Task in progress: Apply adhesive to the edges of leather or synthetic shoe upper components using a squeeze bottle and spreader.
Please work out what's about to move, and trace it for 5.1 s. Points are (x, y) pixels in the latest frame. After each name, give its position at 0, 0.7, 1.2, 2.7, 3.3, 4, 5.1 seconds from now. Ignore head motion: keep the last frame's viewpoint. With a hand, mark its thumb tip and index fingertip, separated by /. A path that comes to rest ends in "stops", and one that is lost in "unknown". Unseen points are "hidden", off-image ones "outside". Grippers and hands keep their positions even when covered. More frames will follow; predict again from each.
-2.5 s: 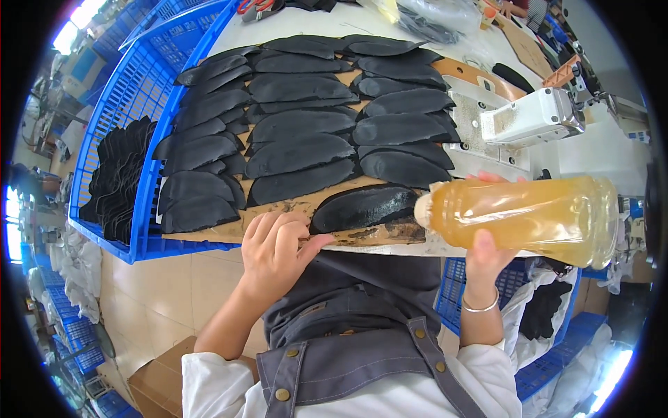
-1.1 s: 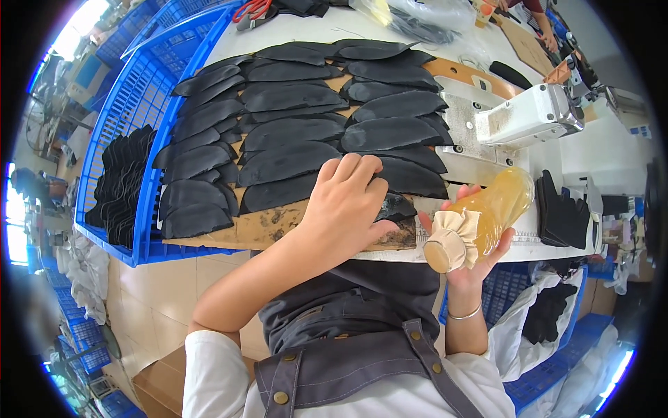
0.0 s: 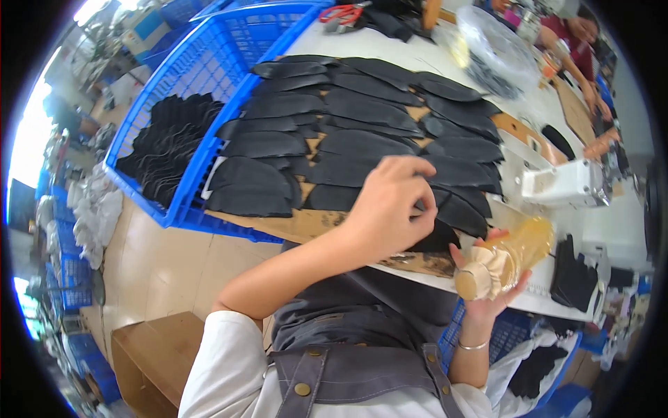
bottle of yellow adhesive: (506, 257) (505, 254) (506, 255) (495, 223) (464, 239) (507, 206) (535, 270)
curved black leather piece: (436, 196) (293, 73) (300, 70) (279, 92) stops
left hand: (421, 208)/(419, 203) (290, 89)/(287, 88) (295, 89)/(282, 79) (348, 256)/(354, 250) (342, 258)/(353, 252) (342, 253)/(343, 253) (331, 242)/(325, 236)
right hand: (531, 273)/(508, 229) (528, 270)/(507, 228) (527, 268)/(505, 228) (435, 246)/(457, 192) (393, 262)/(409, 201) (432, 244)/(460, 192) (553, 290)/(548, 247)

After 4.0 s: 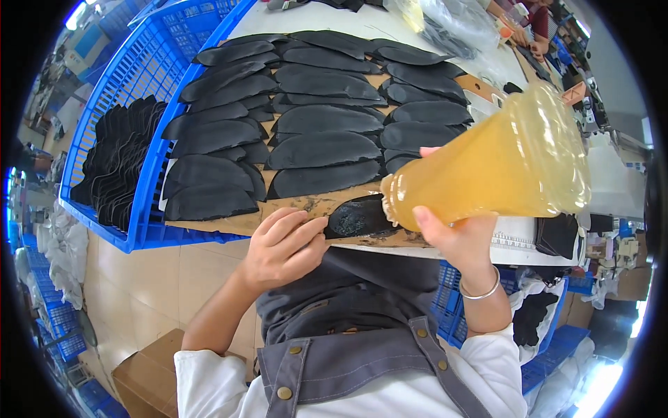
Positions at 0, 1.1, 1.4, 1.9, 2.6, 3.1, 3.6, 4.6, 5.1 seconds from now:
bottle of yellow adhesive: (491, 167) (518, 225) (504, 223) (498, 224) (494, 224) (475, 224) stops
curved black leather piece: (367, 216) (367, 216) (367, 216) (367, 216) (404, 223) (395, 218) (162, 99) (219, 110) (222, 112)
left hand: (318, 241)/(320, 241) (305, 232)/(297, 227) (300, 240)/(300, 236) (394, 248)/(407, 197) (397, 230)/(401, 208) (390, 218)/(388, 212) (140, 86)/(134, 91) (215, 120)/(206, 115) (215, 118)/(212, 112)
right hand: (416, 216)/(438, 157) (540, 243)/(528, 202) (529, 241)/(513, 197) (524, 240)/(501, 196) (523, 239)/(490, 195) (507, 238)/(466, 193) (505, 236)/(468, 195) stops

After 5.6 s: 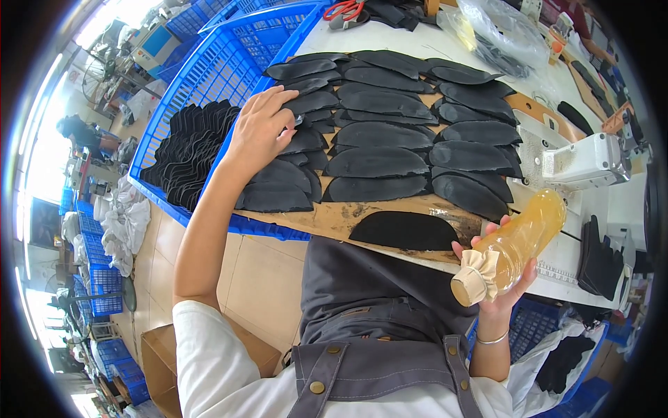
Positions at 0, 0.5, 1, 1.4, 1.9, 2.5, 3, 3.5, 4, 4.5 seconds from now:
left hand: (289, 130)/(285, 126) (291, 134)/(279, 125) (297, 137)/(312, 105) (297, 135)/(320, 109) (290, 131)/(290, 120) (285, 121)/(276, 116) (288, 122)/(275, 117) (272, 119)/(256, 114) (335, 138)/(319, 141) (353, 246)/(356, 233)

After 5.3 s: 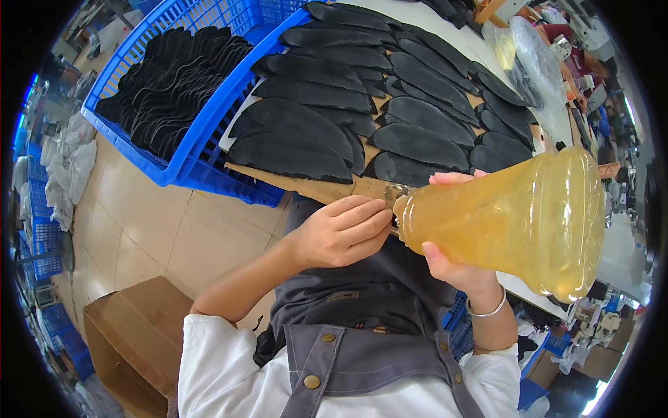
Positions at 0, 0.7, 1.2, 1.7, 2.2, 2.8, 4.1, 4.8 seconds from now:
bottle of yellow adhesive: (501, 219) (537, 243) (559, 273) (520, 276) (551, 273) (535, 267) (515, 269) (516, 266)
curved black leather piece: (436, 224) (436, 224) (436, 224) (436, 224) (436, 224) (436, 224) (467, 239) (249, 21)
left hand: (374, 234)/(382, 227) (379, 231)/(388, 230) (376, 230)/(385, 230) (374, 234)/(386, 229) (429, 251)/(445, 219) (447, 259)/(472, 228) (459, 240)/(463, 234) (249, 28)/(244, 25)
right hand: (418, 252)/(463, 171) (479, 248)/(512, 206) (510, 269)/(550, 231) (462, 274)/(488, 219) (565, 294)/(563, 249) (549, 288)/(547, 247) (539, 284)/(517, 240) (536, 279)/(519, 238)

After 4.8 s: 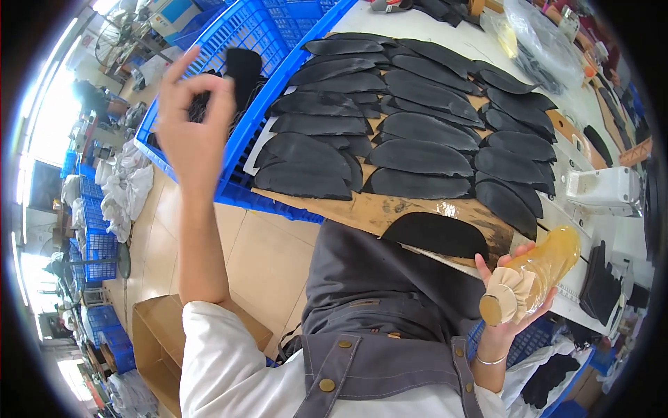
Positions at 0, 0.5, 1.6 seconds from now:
bottle of yellow adhesive: (532, 274) (531, 270) (495, 212)
curved black leather piece: (239, 77) (310, 153) (310, 153)
left hand: (232, 89)/(228, 88) (312, 166)/(290, 147) (380, 243)/(392, 229)
right hand: (556, 289)/(536, 241) (556, 285)/(535, 240) (424, 249)/(466, 165)

